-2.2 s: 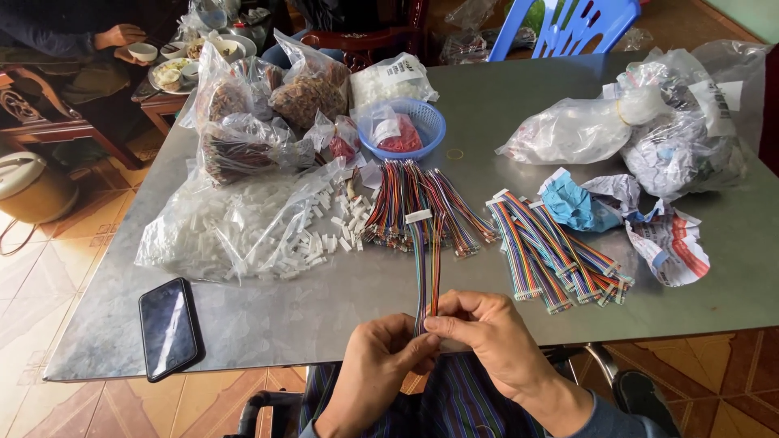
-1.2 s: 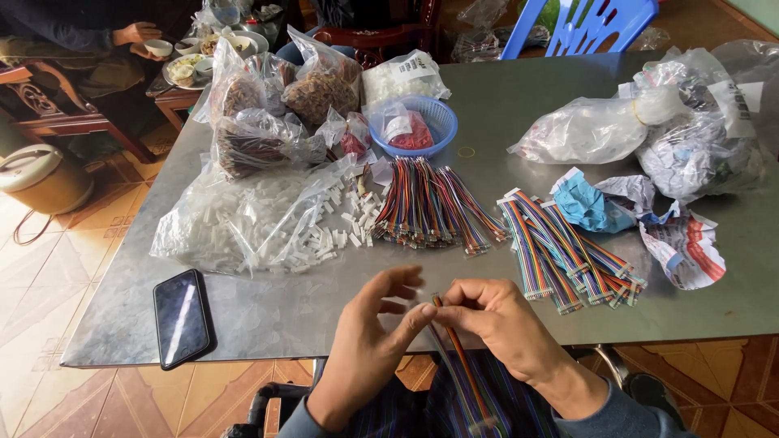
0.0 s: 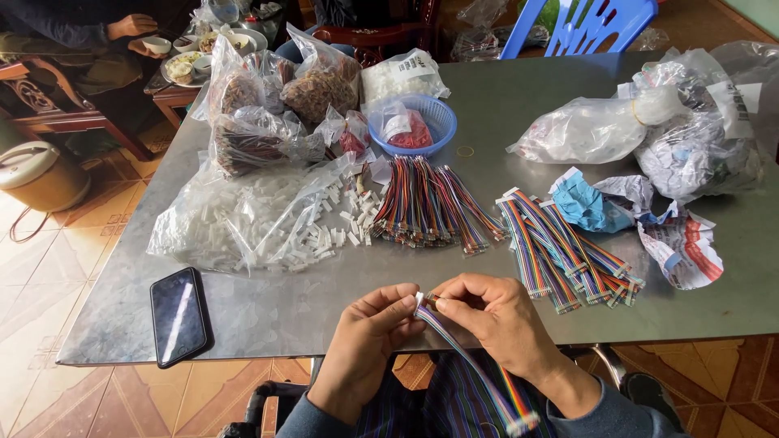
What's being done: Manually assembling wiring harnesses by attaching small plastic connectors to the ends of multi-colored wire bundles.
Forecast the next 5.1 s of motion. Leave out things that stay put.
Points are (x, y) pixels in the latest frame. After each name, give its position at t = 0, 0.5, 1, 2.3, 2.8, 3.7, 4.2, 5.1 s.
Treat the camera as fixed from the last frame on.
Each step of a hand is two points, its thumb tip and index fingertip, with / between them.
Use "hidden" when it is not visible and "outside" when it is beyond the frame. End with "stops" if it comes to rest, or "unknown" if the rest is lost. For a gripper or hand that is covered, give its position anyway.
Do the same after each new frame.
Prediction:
rainbow ribbon cable with white connectors: (477, 363) (480, 361) (484, 364) (484, 347) (449, 322) (453, 324) (469, 341) (511, 294)
left hand: (414, 300)/(418, 293) (415, 299)/(419, 293) (418, 301)/(423, 299) (426, 307)/(425, 296) (430, 307)/(429, 300) (412, 288)/(418, 311) (414, 295)/(422, 283) (436, 318)/(431, 291)
right hand: (439, 302)/(434, 315) (436, 304)/(433, 316) (437, 304)/(436, 315) (438, 302)/(437, 317) (437, 302)/(442, 315) (432, 302)/(434, 319) (427, 307)/(433, 316) (477, 259)/(481, 270)

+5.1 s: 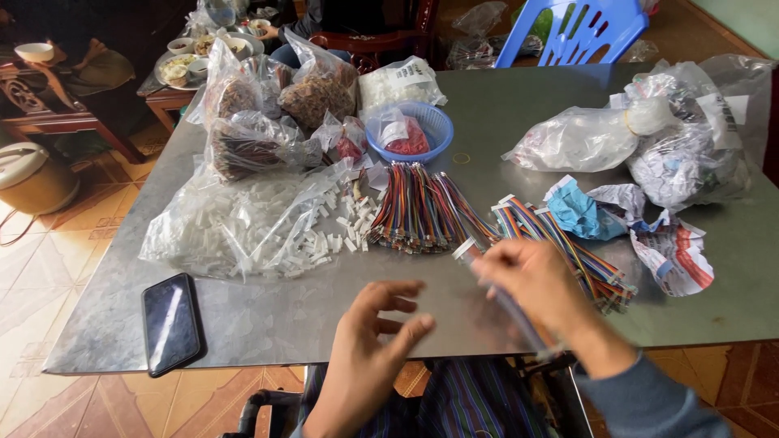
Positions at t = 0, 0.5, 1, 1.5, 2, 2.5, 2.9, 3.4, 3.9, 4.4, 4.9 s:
rainbow ribbon cable with white connectors: (508, 301) hidden hidden hidden hidden hidden (548, 265) stops
rainbow ribbon cable with white connectors: hidden hidden (466, 205) (449, 231) (457, 219) (469, 176) (438, 238) (463, 273) (429, 262) (448, 273) (451, 294)
right hand: (474, 264)/(477, 275) (483, 227)/(489, 216) (474, 213)/(476, 205) (454, 239)/(454, 234) (461, 247)/(469, 234) (483, 203)/(477, 174) (438, 286)/(438, 280) (439, 287)/(447, 300) (426, 316)/(428, 322) (423, 323)/(421, 320) (433, 309)/(436, 307)

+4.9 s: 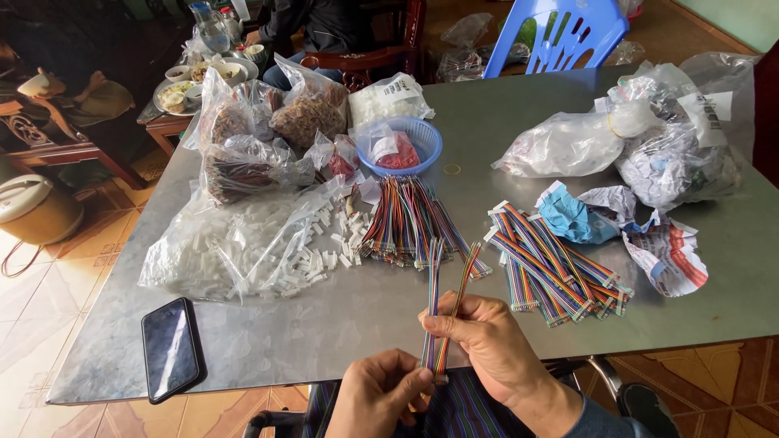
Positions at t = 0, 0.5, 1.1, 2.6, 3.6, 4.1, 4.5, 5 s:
rainbow ribbon cable with white connectors: (443, 307) (439, 360) (463, 399) (472, 347) (433, 323) (435, 323) stops
left hand: (431, 372)/(431, 383) (427, 410)/(423, 409) (418, 342)/(413, 350) (349, 269)/(346, 264) (397, 315)/(406, 297) (400, 316)/(409, 302) (405, 322)/(414, 307) (407, 328)/(413, 309)
right hand: (425, 323)/(428, 321) (422, 324)/(437, 327) (410, 362)/(435, 365) (430, 317)/(438, 331) (418, 326)/(420, 340) (418, 329)/(421, 340) (423, 330)/(438, 348) (422, 329)/(435, 347)

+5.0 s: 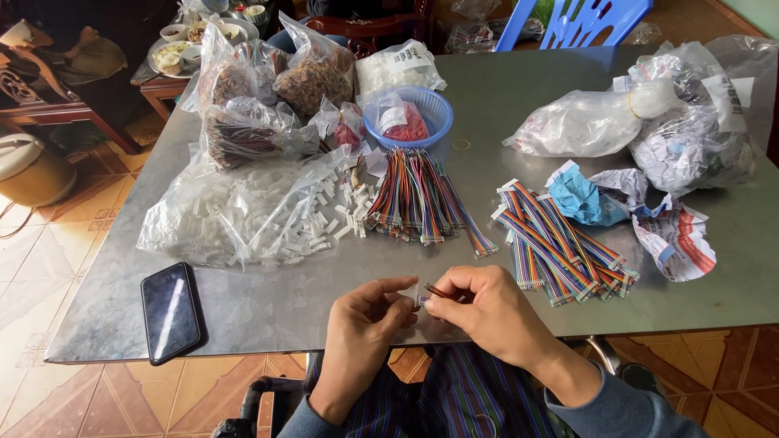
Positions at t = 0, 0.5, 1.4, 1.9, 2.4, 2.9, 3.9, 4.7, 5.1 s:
rainbow ribbon cable with white connectors: (446, 296) (443, 297) (441, 296) (441, 297) (438, 296) (424, 261) (437, 318) (461, 352) (468, 356)
small white plastic connector: (417, 296) (414, 293) (415, 292) (415, 287) (414, 282) (402, 201) (423, 254) (409, 298) (401, 323)
left hand: (411, 300)/(417, 281) (411, 296)/(416, 280) (410, 294)/(417, 280) (414, 290)/(420, 302) (411, 288)/(418, 298) (442, 326)/(440, 336) (449, 382)/(439, 384) (415, 294)/(412, 311) (410, 305)/(419, 307)
right hand: (427, 301)/(439, 319) (424, 305)/(436, 320) (422, 303)/(422, 313) (421, 299)/(421, 313) (415, 296)/(421, 311) (435, 280)/(423, 285) (438, 275)/(438, 278) (422, 311)/(431, 323) (428, 298)/(432, 314)

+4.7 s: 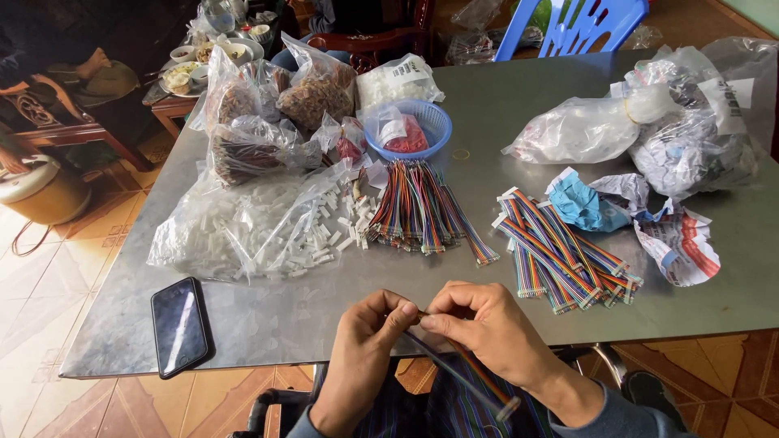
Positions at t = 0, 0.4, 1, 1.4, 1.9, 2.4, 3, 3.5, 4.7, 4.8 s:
rainbow ribbon cable with white connectors: (463, 363) (469, 366) (473, 368) (474, 367) (482, 370) (480, 373) (470, 343) (456, 331) (468, 356) (464, 354)
small white plastic connector: (410, 309) (402, 333) (411, 316) (413, 315) (419, 316) (420, 312) (418, 306) (419, 305) (417, 302) (414, 299)
left hand: (415, 305)/(413, 322) (411, 316)/(420, 318) (403, 311)/(413, 302) (406, 309)/(415, 303) (412, 311)/(419, 302) (418, 317)/(421, 302) (416, 315)/(418, 298) (419, 311)/(419, 295) (410, 291)/(409, 322) (410, 291)/(407, 320)
right hand: (422, 322)/(432, 334) (428, 309)/(433, 324) (428, 313)/(427, 328) (428, 315)/(426, 328) (431, 315)/(438, 331) (436, 311)/(438, 320) (429, 310)/(436, 327) (429, 304)/(435, 321) (420, 314)/(425, 325) (419, 317)/(425, 325)

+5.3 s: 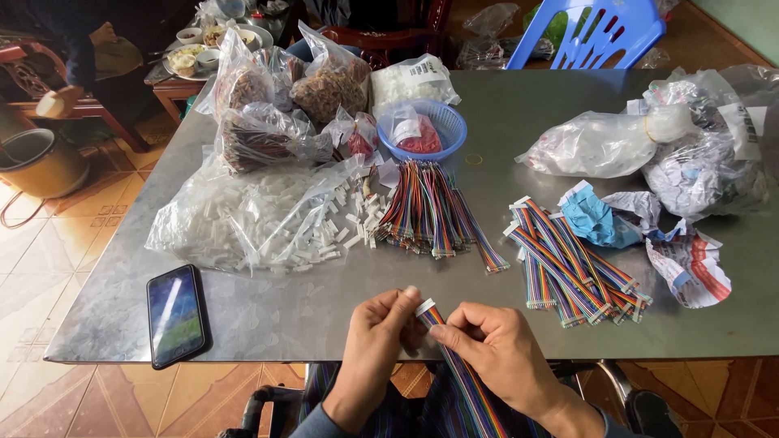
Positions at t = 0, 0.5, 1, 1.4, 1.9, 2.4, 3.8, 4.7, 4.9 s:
rainbow ribbon cable with white connectors: (466, 375) (468, 375) (472, 371) (464, 377) (464, 373) (556, 258) (555, 271) stops
rainbow ribbon cable with one connector: (477, 234) (477, 234) (477, 234) (477, 234) (477, 234) (477, 234) (434, 278) (457, 326) (452, 361)
small white plastic connector: (426, 307) (424, 306) (431, 308) (423, 305) (428, 304) (529, 199) (509, 226) stops
left hand: (415, 290)/(420, 324) (421, 300)/(417, 330) (410, 294)/(428, 327) (425, 302)/(422, 324) (420, 299)/(417, 326) (422, 298)/(425, 288) (433, 337)/(432, 347) (444, 396)/(441, 399) (436, 413)/(424, 415)
right hand: (433, 331)/(457, 351) (435, 330)/(442, 341) (442, 322)/(454, 342) (429, 337)/(435, 349) (430, 334)/(444, 351) (503, 247)/(525, 238) (436, 326)/(441, 338) (444, 327)/(443, 323) (446, 320)/(447, 320)

